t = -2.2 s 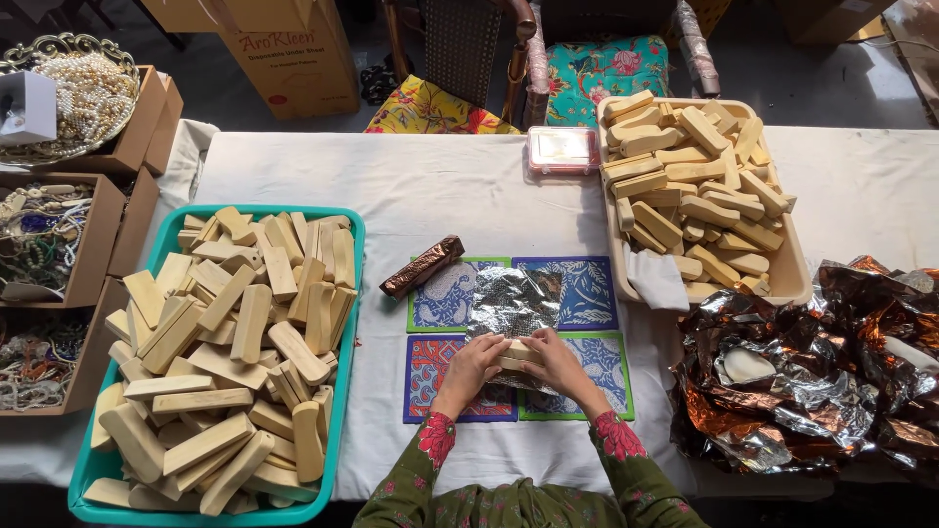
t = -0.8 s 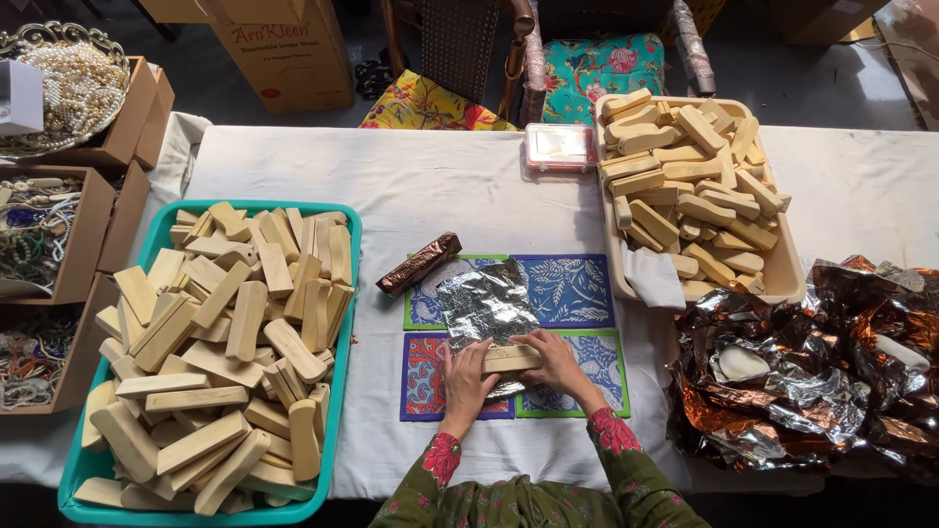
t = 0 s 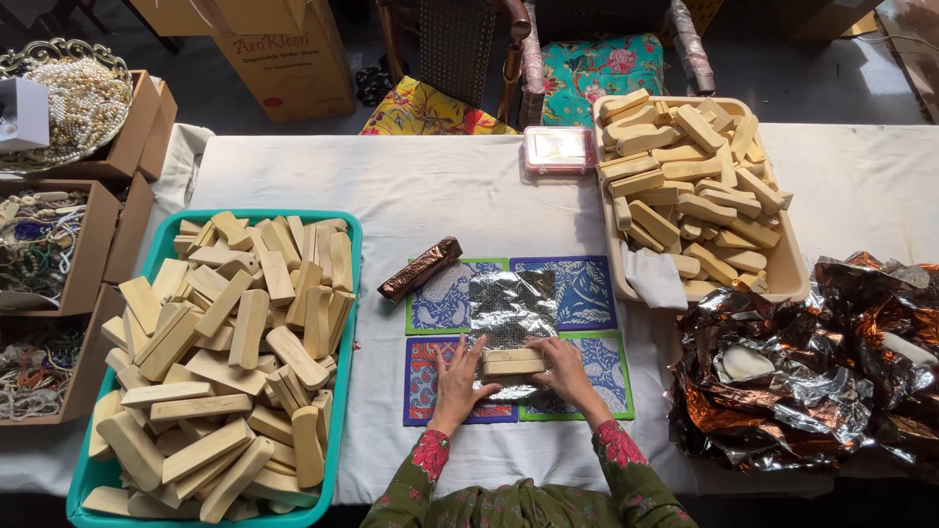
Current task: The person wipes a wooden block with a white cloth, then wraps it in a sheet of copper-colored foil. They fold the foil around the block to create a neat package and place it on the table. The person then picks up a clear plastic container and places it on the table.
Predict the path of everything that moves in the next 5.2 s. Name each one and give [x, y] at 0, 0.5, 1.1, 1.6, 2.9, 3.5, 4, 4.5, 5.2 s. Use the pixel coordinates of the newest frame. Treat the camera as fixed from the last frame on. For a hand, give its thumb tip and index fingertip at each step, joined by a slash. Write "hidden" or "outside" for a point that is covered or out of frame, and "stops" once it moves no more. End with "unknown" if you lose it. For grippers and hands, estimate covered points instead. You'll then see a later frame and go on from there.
left hand: [498, 386]/[482, 334] [507, 384]/[495, 347] [498, 385]/[500, 369] [498, 372]/[505, 349] [518, 359]/[514, 344] [518, 356]/[515, 340] [514, 367]/[516, 336] [502, 363]/[513, 328] [504, 361]/[511, 326]
right hand: [531, 378]/[528, 346] [528, 377]/[527, 344] [518, 391]/[526, 337] [533, 376]/[527, 345] [532, 350]/[539, 347] [569, 331]/[577, 316] [534, 366]/[527, 334] [531, 362]/[523, 327] [528, 357]/[522, 325]

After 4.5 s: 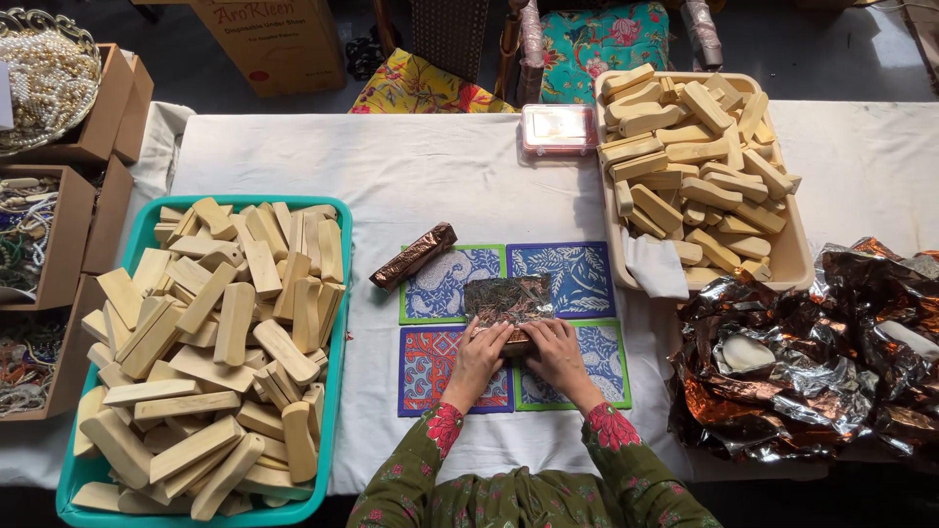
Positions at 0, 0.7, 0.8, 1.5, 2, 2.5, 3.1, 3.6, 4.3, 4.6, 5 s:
copper and silver foil sheet: [511, 314] [509, 315] [508, 314] [509, 317] [506, 318] [512, 320] [516, 319] [512, 335] stops
left hand: [500, 359]/[511, 324] [502, 357]/[509, 322] [502, 354]/[509, 320] [495, 354]/[498, 320] [481, 312]/[460, 286] [493, 316]/[485, 311] [505, 332]/[500, 298] [497, 328]/[504, 321] [504, 356]/[504, 332] [497, 345]/[505, 333] [502, 339]/[502, 332]
right hand: [529, 358]/[522, 323] [526, 353]/[520, 321] [527, 350]/[519, 318] [528, 349]/[523, 318] [529, 350]/[525, 319] [532, 351]/[526, 318] [529, 328]/[553, 272] [530, 327]/[527, 321] [535, 347]/[523, 321] [534, 344]/[525, 327] [529, 336]/[527, 328]

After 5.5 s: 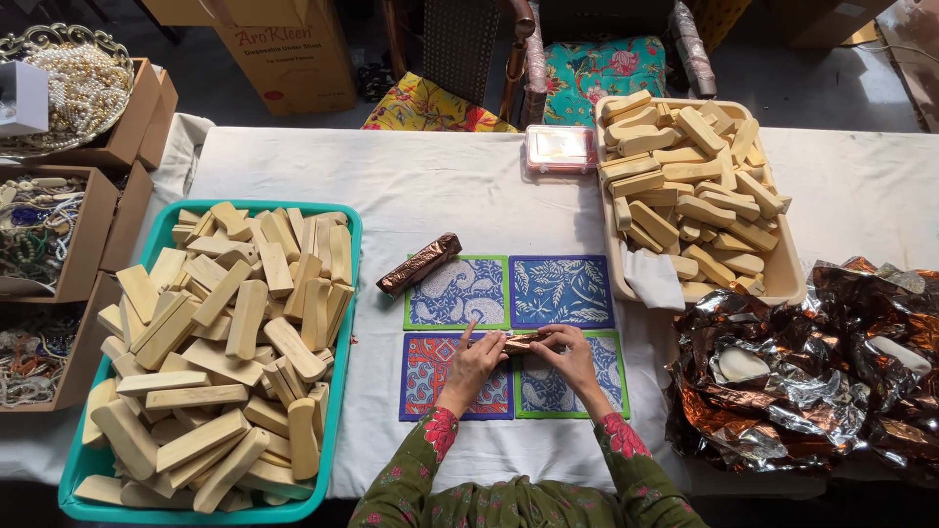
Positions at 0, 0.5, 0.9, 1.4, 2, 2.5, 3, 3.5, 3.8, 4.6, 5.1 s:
copper and silver foil sheet: [521, 342] [525, 343] [523, 345] [521, 344] [527, 345] [519, 343] [518, 342] [513, 336] [480, 307] [440, 277] [441, 273]
left hand: [507, 357]/[504, 334] [507, 355]/[505, 336] [507, 356]/[505, 336] [507, 357]/[505, 337] [508, 357]/[505, 336] [506, 355]/[504, 336] [506, 354]/[504, 335] [496, 352]/[499, 331] [463, 324]/[463, 302] [428, 289]/[418, 274] [421, 283]/[414, 275]
right hand: [534, 345]/[539, 345] [581, 322]/[596, 312] [562, 352]/[583, 326] [535, 358]/[542, 328] [589, 325]/[592, 318] [536, 357]/[529, 330] [534, 350]/[533, 334] [531, 342]/[528, 331] [495, 309]/[489, 298] [452, 266]/[449, 255] [453, 253]/[468, 226]

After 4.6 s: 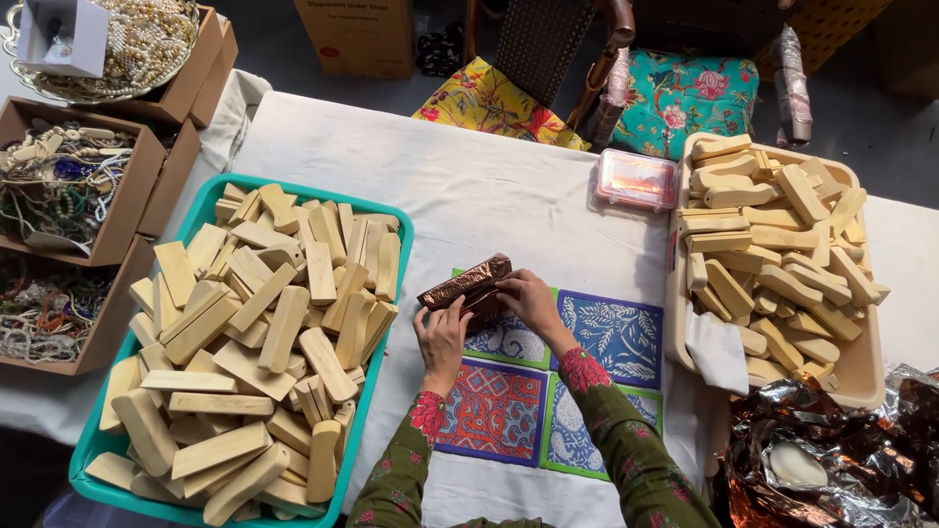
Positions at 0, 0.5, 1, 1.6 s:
left hand: [470, 315]/[461, 297] [463, 309]/[458, 299] [463, 342]/[456, 331] [476, 350]/[463, 319]
right hand: [499, 294]/[497, 282] [503, 282]/[526, 258] [514, 305]/[522, 283] [520, 305]/[552, 273]

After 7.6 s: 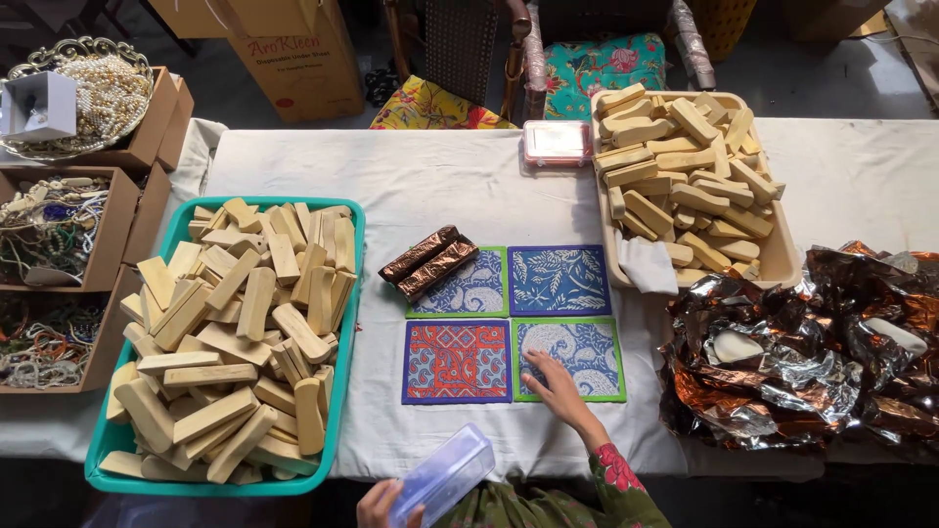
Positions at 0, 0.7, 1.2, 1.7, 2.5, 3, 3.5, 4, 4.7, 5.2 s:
clear plastic hinged container: [443, 475] [512, 359] [506, 344] [510, 335] [510, 326] [512, 313] stops
white cloth: [646, 264] [646, 264] [646, 264] [646, 264] [646, 264] [646, 264] [634, 256] [512, 323] [487, 310] [513, 330]
left hand: [421, 498]/[396, 485] [492, 400]/[502, 375] [486, 359]/[483, 340] [481, 333]/[486, 324] [492, 323]/[476, 298] [496, 344]/[471, 309] stops
right hand: [524, 377]/[526, 352] [536, 392]/[546, 345] [531, 352]/[528, 327] [527, 340]/[548, 304] [541, 373]/[542, 361] [543, 330]/[552, 308] [637, 266]/[637, 259] [545, 311]/[544, 293] [486, 311]/[485, 296] [520, 336]/[513, 333]

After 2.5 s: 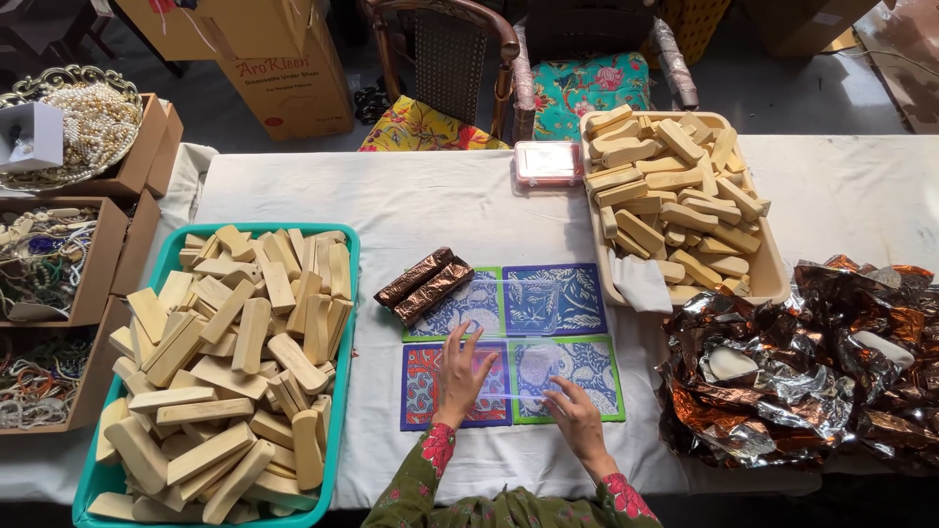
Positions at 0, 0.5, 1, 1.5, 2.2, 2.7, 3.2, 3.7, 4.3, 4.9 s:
clear plastic hinged container: [514, 356] [514, 342] [513, 343] [514, 344] [512, 337] stops
white cloth: [641, 283] [641, 283] [634, 281] [514, 353] [489, 339] [515, 358] [485, 343] [526, 346] [484, 342] [516, 356]
left hand: [495, 354]/[478, 329] [499, 374]/[473, 339] stops
right hand: [546, 403]/[547, 391] [546, 361]/[555, 338] [637, 292]/[636, 284] [547, 340]/[546, 322] [488, 340]/[486, 325] [523, 364]/[515, 361] [484, 352]/[479, 348] [530, 347]/[527, 340] [485, 355]/[481, 345] [519, 367]/[517, 365]

